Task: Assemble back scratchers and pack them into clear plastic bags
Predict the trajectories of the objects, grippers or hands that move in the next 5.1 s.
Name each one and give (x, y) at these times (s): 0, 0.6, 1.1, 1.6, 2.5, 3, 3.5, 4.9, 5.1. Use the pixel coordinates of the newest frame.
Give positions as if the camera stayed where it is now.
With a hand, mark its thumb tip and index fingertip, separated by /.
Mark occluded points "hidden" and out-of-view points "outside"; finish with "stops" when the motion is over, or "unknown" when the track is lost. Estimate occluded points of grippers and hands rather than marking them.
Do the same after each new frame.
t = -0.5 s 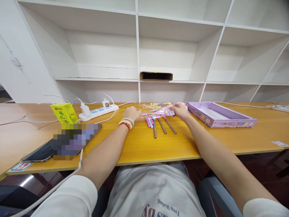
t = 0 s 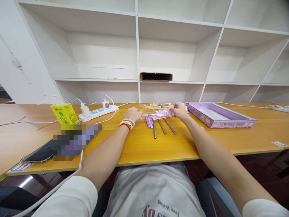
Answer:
purple back scratcher in clear plastic bag: (159, 113) (159, 113) (158, 114) (157, 115) (157, 115) (157, 114) (158, 108) (173, 106) (174, 104)
left hand: (140, 111)/(138, 116) (140, 112)/(138, 116) (140, 112)/(138, 116) (140, 112)/(138, 116) (140, 113)/(139, 117) (140, 112)/(138, 116) (139, 110)/(138, 115) (157, 107)/(158, 118) (155, 105)/(157, 115)
right hand: (170, 109)/(173, 109) (169, 108)/(169, 108) (167, 112)/(168, 109) (166, 111)/(168, 109) (166, 112)/(167, 110) (163, 110)/(163, 109) (164, 108)/(165, 104) (153, 121)/(153, 122) (156, 117)/(157, 118)

